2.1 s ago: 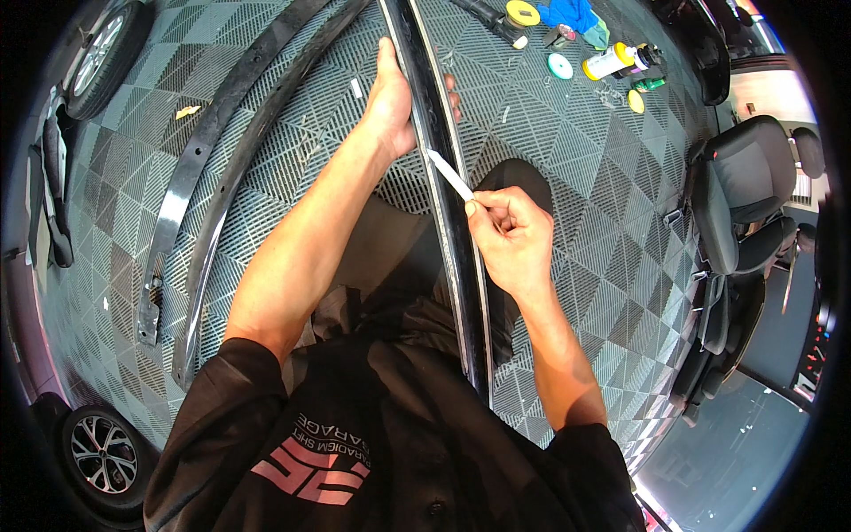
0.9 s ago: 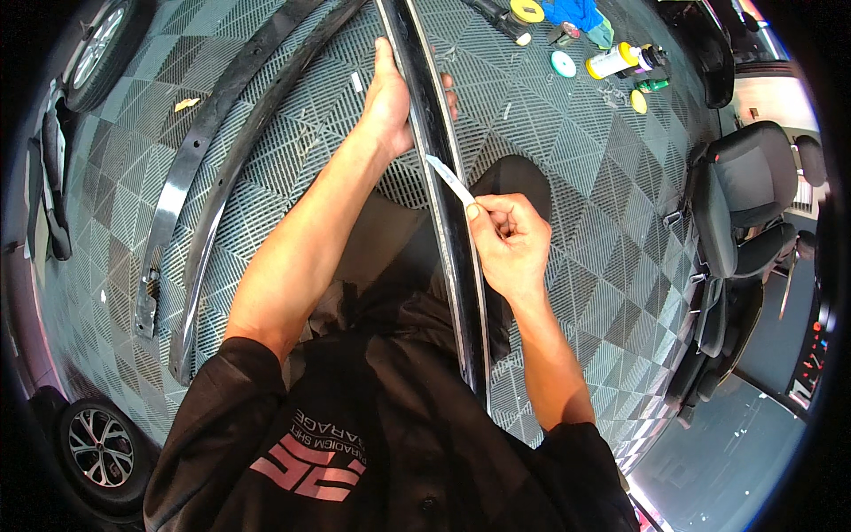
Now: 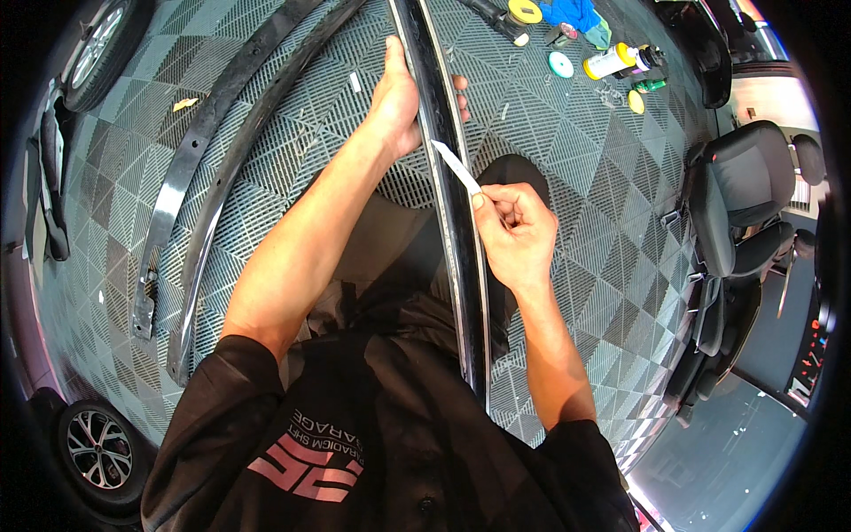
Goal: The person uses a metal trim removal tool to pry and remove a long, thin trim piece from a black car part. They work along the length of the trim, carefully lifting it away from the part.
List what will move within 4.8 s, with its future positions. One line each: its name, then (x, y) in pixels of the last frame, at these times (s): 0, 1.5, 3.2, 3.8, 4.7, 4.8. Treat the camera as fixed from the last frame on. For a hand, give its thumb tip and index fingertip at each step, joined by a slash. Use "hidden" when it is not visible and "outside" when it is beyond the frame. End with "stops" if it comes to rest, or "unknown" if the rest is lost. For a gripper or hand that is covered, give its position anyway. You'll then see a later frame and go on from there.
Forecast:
long glossy black car trim with chrome edges: (448, 162) (447, 169) (445, 177) (444, 172) (443, 178) (441, 178)
slim metal blade tool: (461, 173) (463, 219) (463, 235) (465, 244) (468, 278) (469, 280)
left hand: (389, 40)/(449, 55) (387, 48)/(447, 62) (386, 52)/(447, 70) (385, 48)/(446, 67) (382, 57)/(440, 71) (381, 56)/(440, 71)
right hand: (475, 199)/(482, 194) (474, 244)/(482, 237) (473, 259)/(481, 254) (476, 268)/(482, 263) (478, 297)/(486, 293) (482, 299)/(488, 294)

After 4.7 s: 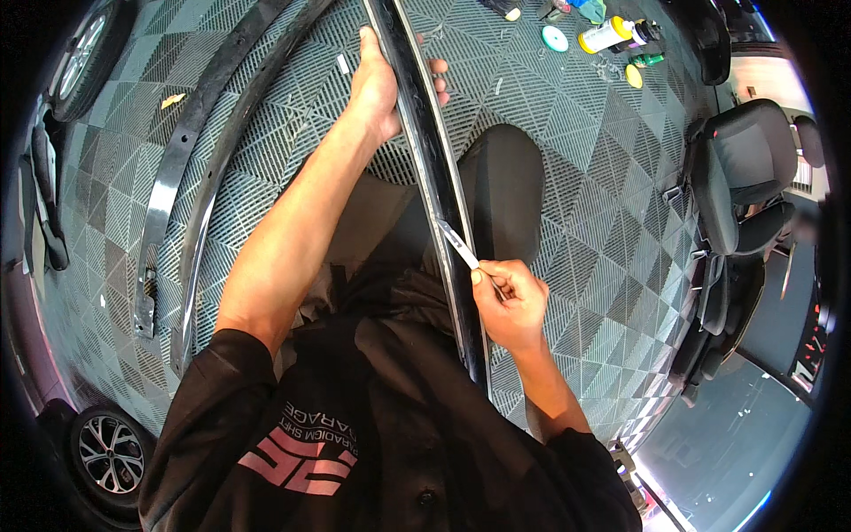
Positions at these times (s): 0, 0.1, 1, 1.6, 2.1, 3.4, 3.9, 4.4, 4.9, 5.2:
slim metal blade tool: (464, 251) (465, 253) (454, 172) (457, 203) (461, 228) (457, 180) (457, 193) (460, 206) (457, 232) (471, 227)
right hand: (475, 271)/(483, 267) (479, 272)/(486, 268) (468, 198)/(476, 192) (470, 228)/(476, 222) (474, 251)/(481, 244) (471, 205)/(479, 199) (472, 215)/(480, 211) (473, 228)/(479, 223) (471, 252)/(477, 244) (486, 250)/(493, 241)

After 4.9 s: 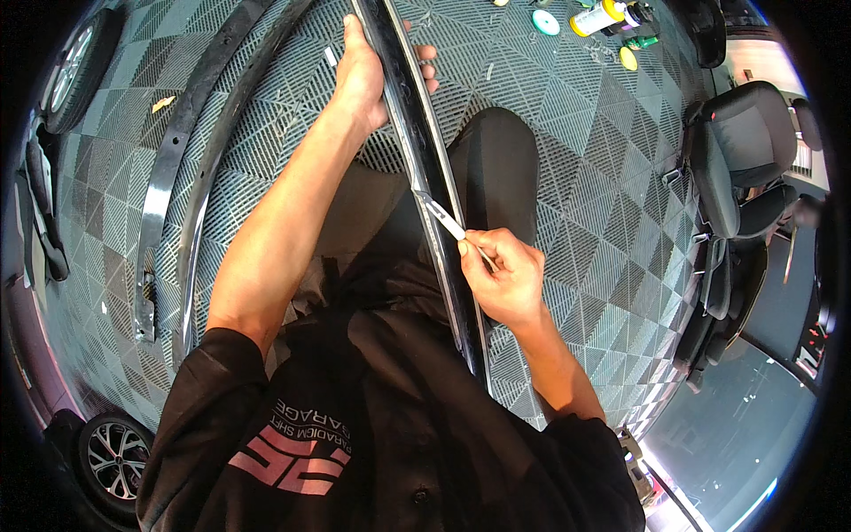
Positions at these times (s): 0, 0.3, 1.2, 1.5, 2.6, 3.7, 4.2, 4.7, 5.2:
slim metal blade tool: (449, 223) (463, 218) (457, 220) (457, 228) (456, 247) (457, 266) (462, 274) stops
left hand: (347, 19)/(414, 30) (347, 16)/(417, 26) (344, 18)/(415, 26) (347, 16)/(419, 25) (345, 11)/(405, 30) (340, 9)/(400, 26) (342, 9)/(400, 27) (342, 8)/(398, 27) (334, 2)/(393, 20)
right hand: (464, 244)/(470, 236) (479, 241)/(486, 232) (470, 240)/(472, 223) (472, 248)/(473, 234) (469, 265)/(473, 252) (470, 284)/(473, 274) (474, 291)/(478, 282) (476, 300)/(480, 291) (471, 296)/(476, 284)

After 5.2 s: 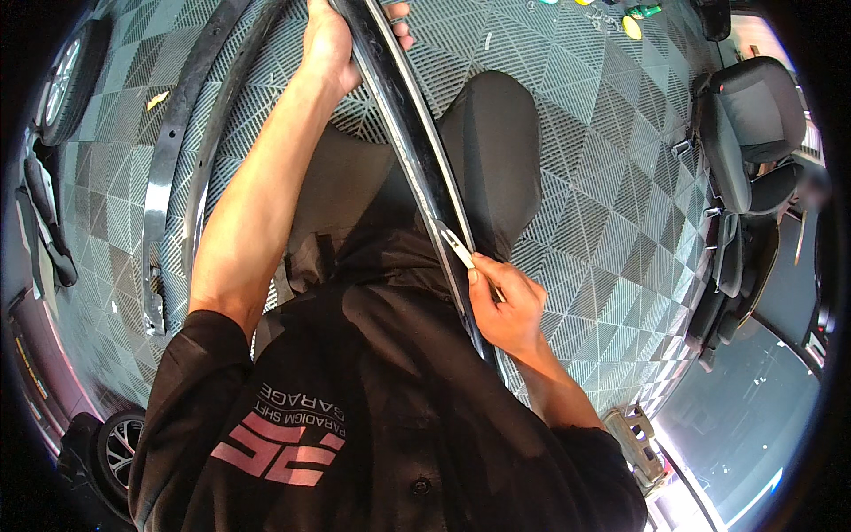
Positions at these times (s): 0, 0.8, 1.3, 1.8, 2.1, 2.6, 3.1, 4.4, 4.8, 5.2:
slim metal blade tool: (461, 251) (465, 268) (466, 252) (467, 261) (465, 260) (463, 266) (467, 272) (470, 292) (514, 291) (525, 127)
right hand: (474, 269)/(479, 257) (478, 285)/(480, 276) (481, 272)/(485, 259) (480, 277)/(484, 267) (476, 279)/(480, 268) (476, 283)/(480, 275) (478, 290)/(481, 281) (481, 310)/(483, 301) (520, 304)/(523, 289) (492, 148)/(502, 147)

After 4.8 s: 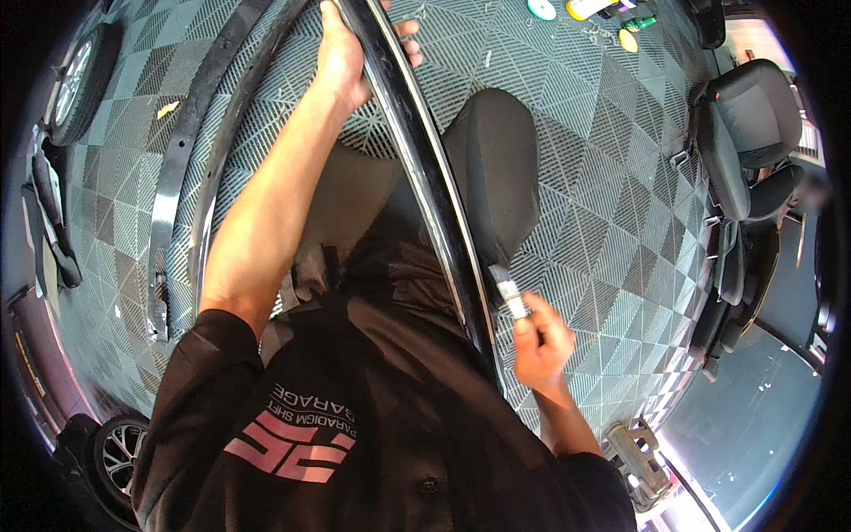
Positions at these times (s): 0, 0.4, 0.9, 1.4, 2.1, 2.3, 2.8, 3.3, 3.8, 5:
long glossy black car trim with chrome edges: (407, 114) (418, 108) (421, 92) (417, 105) (414, 104) (411, 103) (405, 107) (411, 106) (420, 99) (419, 97)
slim metal blade tool: (513, 299) (523, 141) (503, 127) (493, 126) (485, 122) (483, 121) (468, 120) (477, 119) (491, 111) (484, 107)
thin strip of clear film: hidden hidden hidden hidden hidden hidden (406, 159) (400, 162) (373, 181) hidden
left hand: (325, 2)/(396, 8) (335, 2)/(413, 6) (390, 56)/(405, 78) (418, 152)/(415, 162) (421, 157)/(412, 167) (409, 156)/(407, 167) (408, 158)/(391, 166) (386, 158)/(391, 166) (370, 155)/(371, 176) (421, 167)/(406, 178)
right hand: (519, 312)/(522, 297) (491, 161)/(501, 161) (436, 145)/(454, 114) (428, 144)/(449, 115) (424, 140)/(446, 115) (423, 139)/(443, 116) (416, 142)/(436, 116) (422, 137)/(439, 115) (432, 128)/(450, 107) (428, 126)/(445, 108)

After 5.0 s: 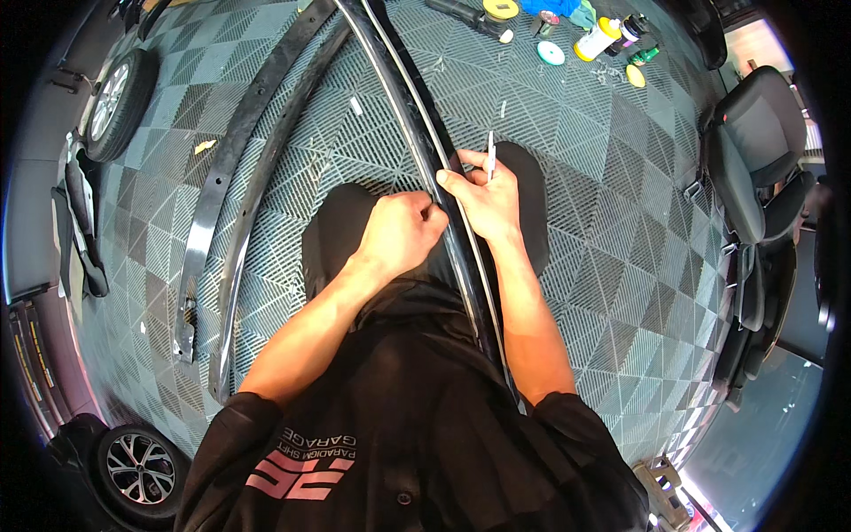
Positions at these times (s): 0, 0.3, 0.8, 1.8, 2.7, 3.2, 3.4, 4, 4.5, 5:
long glossy black car trim with chrome edges: (432, 149) (457, 138) (438, 139) (453, 120) (406, 100) (403, 96) (406, 100) (402, 97) (403, 97) (393, 97)
slim metal blade tool: (491, 156) (512, 140) (500, 141) (531, 162) (482, 123) (407, 67) (396, 64) (383, 56) (378, 54) (369, 59)
left hand: (435, 213)/(422, 223) (433, 224)/(422, 238) (453, 216)/(435, 228) (420, 84)/(425, 86) (330, 35)/(421, 26) (329, 35)/(431, 20) (329, 37)/(431, 19) (321, 38)/(432, 15) (329, 32)/(435, 12) (309, 11)/outside
right hand: (440, 176)/(457, 157) (458, 153)/(475, 138) (444, 156)/(462, 139) (466, 180)/(473, 153) (496, 145)/(491, 132) (427, 99)/(430, 79) (413, 91)/(415, 69) (405, 79)/(403, 57) (399, 76)/(395, 55) (391, 76)/(385, 56)

